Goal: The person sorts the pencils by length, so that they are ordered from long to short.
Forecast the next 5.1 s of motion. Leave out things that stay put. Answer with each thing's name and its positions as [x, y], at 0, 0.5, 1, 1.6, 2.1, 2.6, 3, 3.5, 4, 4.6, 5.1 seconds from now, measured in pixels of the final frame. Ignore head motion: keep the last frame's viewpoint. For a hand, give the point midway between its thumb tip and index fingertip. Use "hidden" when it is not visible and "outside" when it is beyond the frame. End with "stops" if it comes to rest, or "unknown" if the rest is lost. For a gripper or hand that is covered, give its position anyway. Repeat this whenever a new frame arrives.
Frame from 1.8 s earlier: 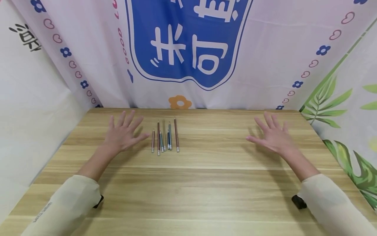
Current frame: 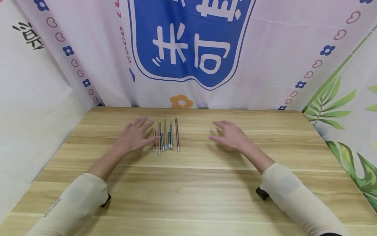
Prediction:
left hand: [151, 129] [152, 129] [152, 131] [154, 135] [156, 138] stops
right hand: [206, 129] [195, 131] [187, 132] [177, 135] [171, 137] [171, 137] [172, 137] [173, 137] [173, 139] stops

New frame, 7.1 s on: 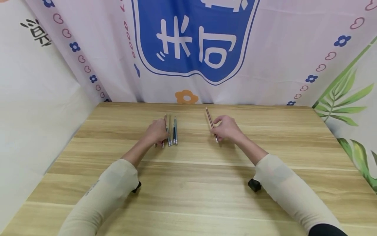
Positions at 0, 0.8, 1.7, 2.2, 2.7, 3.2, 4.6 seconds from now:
long red pencil: [211, 125] [228, 126] [254, 128] [264, 131] [266, 134] stops
long red pencil: [164, 130] [173, 126] [188, 126] [200, 126] [211, 129] [220, 130] [239, 133]
left hand: [160, 135] [167, 130] [183, 130] [194, 130] [205, 133] [214, 134] [234, 137]
right hand: [207, 128] [224, 130] [248, 133] [257, 135] [260, 138] [258, 132] [259, 132]

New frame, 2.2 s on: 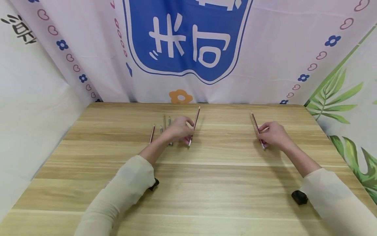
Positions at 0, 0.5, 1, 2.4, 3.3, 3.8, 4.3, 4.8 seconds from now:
long red pencil: [194, 127] [206, 129] [215, 130] [234, 132] [244, 130] [246, 129] [246, 131] [248, 132]
left hand: [189, 130] [200, 133] [209, 134] [229, 136] [240, 135] [242, 133] stops

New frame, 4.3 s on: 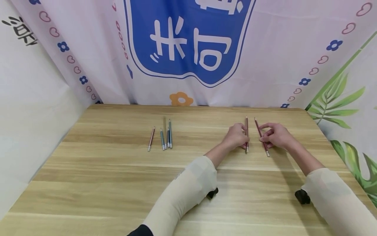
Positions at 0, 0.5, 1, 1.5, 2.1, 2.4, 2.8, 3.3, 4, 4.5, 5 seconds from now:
left hand: [242, 136] [244, 137] [245, 136] [248, 137] [248, 137] [248, 137] [247, 138] [242, 137] [231, 134] [217, 132] [207, 131]
right hand: [254, 134] [253, 134] [254, 134] [254, 133] [254, 133] [254, 133] [254, 133] [254, 133] [254, 132] [252, 132] [244, 131]

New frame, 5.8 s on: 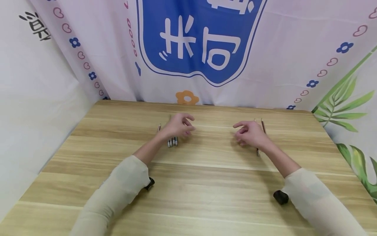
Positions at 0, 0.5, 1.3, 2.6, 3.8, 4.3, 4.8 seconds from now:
left hand: [189, 125] [176, 122] [164, 122] [157, 123] stops
right hand: [229, 132] [216, 131] [198, 130] [168, 128] [165, 129] [163, 128] [165, 126]

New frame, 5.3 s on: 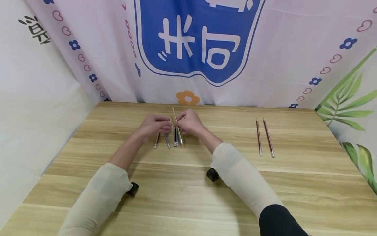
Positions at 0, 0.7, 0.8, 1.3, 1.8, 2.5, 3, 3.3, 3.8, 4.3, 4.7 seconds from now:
yellow pencil: [177, 126] [185, 125] [187, 126] [194, 126] [199, 126] [215, 128] [224, 128] [229, 129] [236, 130] [244, 131] [246, 132]
left hand: [165, 122] [175, 121] [176, 121] [182, 122] [184, 122] [176, 122] [173, 122] [173, 122] [174, 123] stops
right hand: [171, 123] [179, 124] [180, 124] [187, 124] [192, 124] [210, 126] [218, 126] [223, 126] [231, 126] [237, 127] [239, 128]

